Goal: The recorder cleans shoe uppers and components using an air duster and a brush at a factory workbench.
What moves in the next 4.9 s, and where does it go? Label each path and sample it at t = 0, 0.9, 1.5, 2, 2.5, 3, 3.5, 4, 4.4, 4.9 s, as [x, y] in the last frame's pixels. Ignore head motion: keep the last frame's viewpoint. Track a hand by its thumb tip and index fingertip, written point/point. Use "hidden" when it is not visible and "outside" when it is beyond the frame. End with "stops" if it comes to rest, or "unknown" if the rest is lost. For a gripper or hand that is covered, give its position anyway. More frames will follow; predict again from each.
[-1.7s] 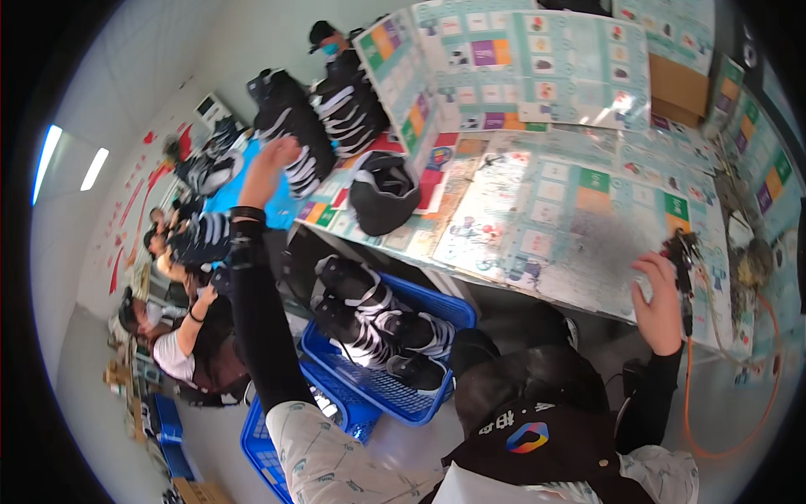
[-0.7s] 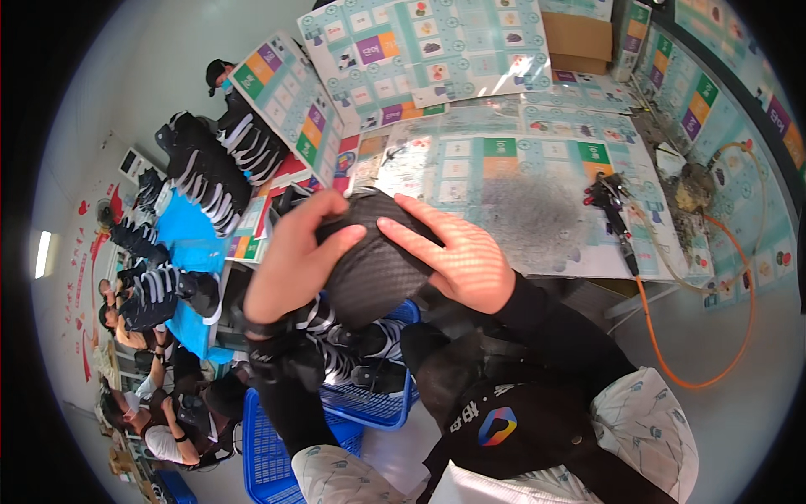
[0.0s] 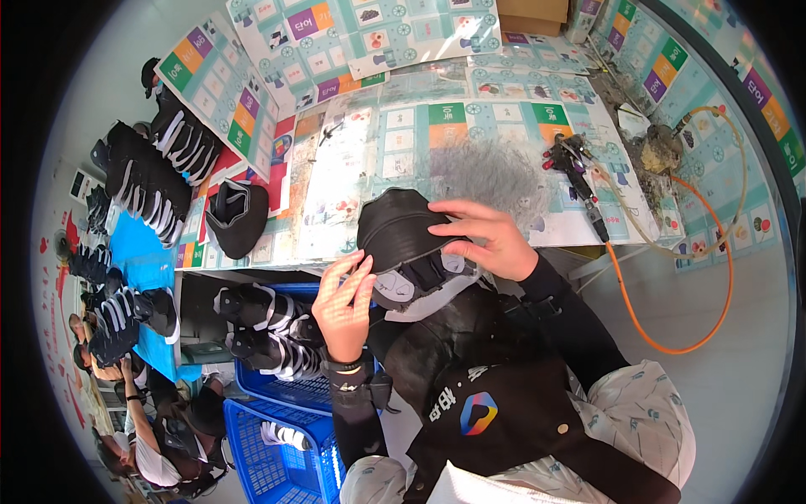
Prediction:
black shoe upper with grey lining: [405, 246] [421, 291] [387, 206] [436, 151] [430, 153] [436, 152] [439, 151] [439, 153] [433, 139] [435, 134]
black and red air gun with hose: [574, 173] [574, 173] [574, 173] [578, 152] [557, 156] [551, 187] [541, 190] [547, 195] [551, 179] [530, 181]
left hand: [373, 280]/[370, 257] [351, 214]/[367, 210] [341, 230]/[344, 212] [389, 134]/[392, 130] [386, 131]/[388, 126] [397, 132]/[399, 126] [399, 134]/[401, 127] [395, 131]/[397, 120] [398, 114]/[385, 113] [405, 115]/[390, 110]
right hand: [447, 252]/[436, 231] [427, 230]/[406, 196] [462, 209]/[459, 206] [561, 172]/[572, 154] [542, 185]/[536, 175] [535, 204]/[531, 195] [529, 204]/[523, 192] [531, 217]/[526, 196] [534, 208]/[520, 193] [517, 200]/[516, 187]

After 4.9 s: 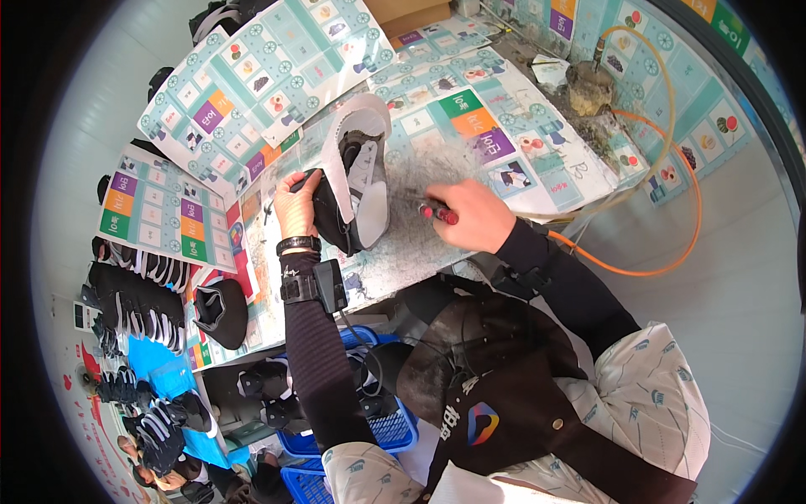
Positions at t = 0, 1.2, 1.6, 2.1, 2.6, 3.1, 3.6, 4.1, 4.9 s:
black shoe upper with grey lining: [350, 179] [345, 208] [345, 229] [343, 210] [333, 233] [340, 230] [336, 238] [336, 239] [333, 244]
black and red air gun with hose: [428, 207] [418, 224] [414, 236] [436, 205] [380, 212] [391, 201] [392, 214] [395, 213] [401, 229]
left hand: [318, 173]/[305, 173] [315, 206]/[299, 194] [308, 220]/[296, 208] [286, 167]/[292, 171] [289, 209]/[292, 217] [297, 205]/[292, 218] [294, 213]/[293, 227] [294, 213]/[294, 228] [291, 223]/[289, 226]
right hand: [441, 218]/[435, 205] [435, 227]/[433, 216] [435, 244]/[425, 229] [454, 228]/[437, 217] [401, 216]/[397, 210] [408, 211]/[404, 202] [412, 219]/[408, 210] [414, 219]/[407, 210] [407, 241]/[397, 226]

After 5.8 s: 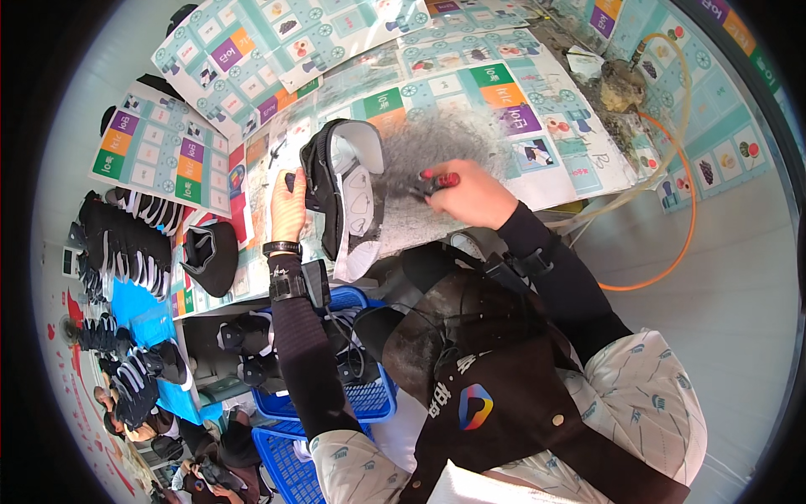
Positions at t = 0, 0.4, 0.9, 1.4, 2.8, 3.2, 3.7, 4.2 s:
black shoe upper with grey lining: [343, 195] [344, 194] [313, 160] [324, 171] [357, 163] [331, 129] [333, 130] [339, 172]
black and red air gun with hose: [428, 185] [426, 201] [498, 142] [479, 151] [450, 183] [463, 156] [460, 155] [460, 172]
left hand: [303, 167]/[302, 185] [304, 166]/[302, 183] [330, 193]/[319, 169] [279, 162]/[267, 153] [372, 118]/[373, 106] [368, 131]/[377, 99] [388, 133]/[386, 107] [365, 204]/[354, 174]
right hand: [430, 206]/[429, 195] [441, 213]/[436, 206] [501, 172]/[485, 153] [485, 180]/[469, 159] [466, 197]/[457, 182] [469, 175]/[461, 157] [473, 174]/[471, 162] [467, 192]/[464, 173]

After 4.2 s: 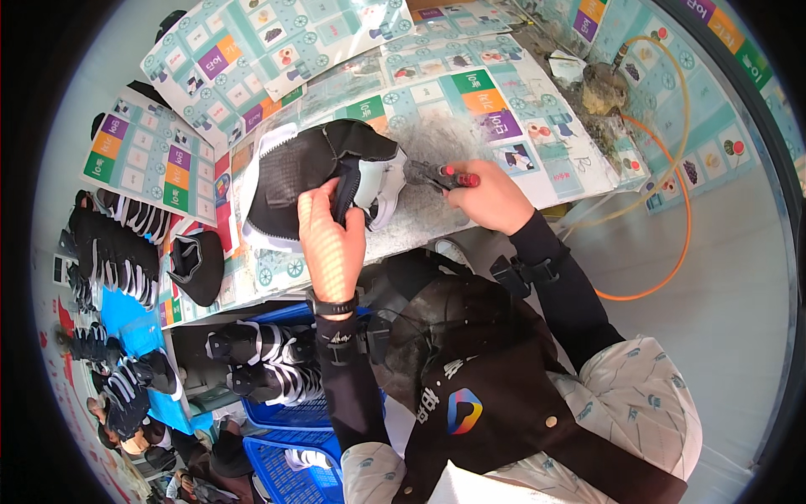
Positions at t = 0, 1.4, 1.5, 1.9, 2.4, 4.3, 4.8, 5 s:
black shoe upper with grey lining: [321, 179] [323, 182] [323, 182] [313, 180] [319, 215] [349, 168] [365, 161] [361, 162]
black and red air gun with hose: [441, 178] [438, 221] [442, 213] [451, 209] [504, 158] [486, 149] [488, 132] [490, 141]
left hand: [347, 211]/[336, 181] [336, 211]/[326, 199] [336, 213]/[324, 200] [311, 203]/[303, 194] [250, 260]/[245, 248] [344, 181]/[289, 155] [373, 175]/[317, 143] [347, 163]/[311, 148]
right hand: [449, 197]/[446, 179] [448, 242]/[438, 230] [452, 232]/[443, 218] [456, 233]/[446, 228] [412, 196]/[417, 164] [498, 171]/[500, 142] [497, 154]/[505, 138] [489, 165]/[491, 152]

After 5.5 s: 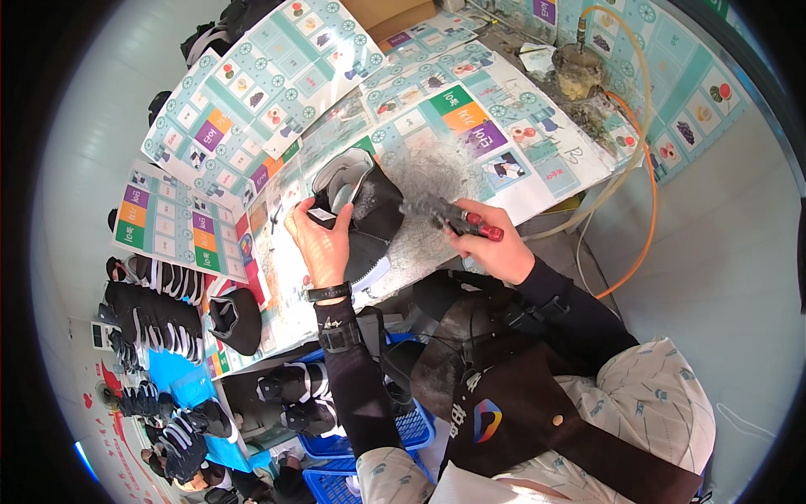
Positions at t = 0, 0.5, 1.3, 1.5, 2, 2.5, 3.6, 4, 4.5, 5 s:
black shoe upper with grey lining: [359, 212] [356, 214] [345, 217] [345, 215] [344, 215] [343, 216] [343, 228] [335, 230] [358, 397] [127, 313]
black and red air gun with hose: [456, 219] [463, 222] [461, 251] [464, 247] [460, 264] [458, 261] [464, 250] [450, 266] [473, 150] [484, 153]
left hand: [348, 208]/[309, 201] [324, 203]/[302, 198] [301, 206]/[294, 191] [305, 204]/[298, 189] [298, 197]/[302, 180] [304, 199]/[310, 183] [307, 214]/[320, 200] [290, 215]/[302, 199] [321, 442]/[318, 434] [164, 348]/[152, 340]
right hand: [453, 245]/[451, 230] [467, 248]/[461, 232] [470, 271]/[464, 257] [472, 265]/[467, 253] [472, 282]/[464, 265] [470, 278]/[463, 264] [475, 274]/[467, 263] [466, 279]/[450, 262] [483, 176]/[463, 141] [450, 237]/[429, 224]

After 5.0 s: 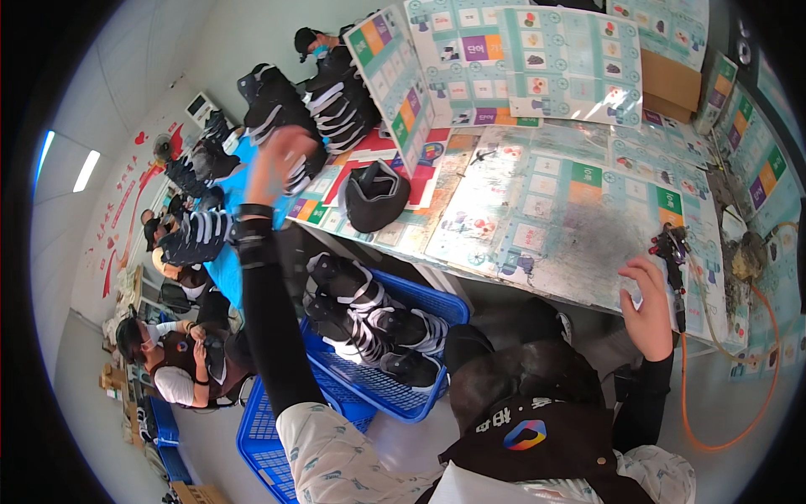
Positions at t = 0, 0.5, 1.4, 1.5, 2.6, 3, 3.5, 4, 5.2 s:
black shoe upper with grey lining: [375, 197] [383, 192] [331, 173] [343, 162] [385, 197] stops
black shoe upper with grey lining: hidden hidden [477, 253] [499, 254] [476, 365] [471, 365] [470, 368] [473, 364] [476, 370]
left hand: [306, 150]/[299, 134] [380, 198]/[378, 192] [316, 182]/[309, 179] [308, 172]/[302, 168] [439, 358]/[434, 343] [433, 359]/[434, 351] [424, 355]/[426, 357] [447, 368]/[447, 362] [427, 353]/[432, 356]
right hand: [633, 293]/[632, 273] [630, 301]/[629, 284] [509, 262]/[496, 254] [530, 268]/[518, 260] [484, 343]/[482, 329] [487, 336]/[486, 333] [488, 328]/[491, 328] [489, 351]/[488, 344] [502, 328]/[505, 328]

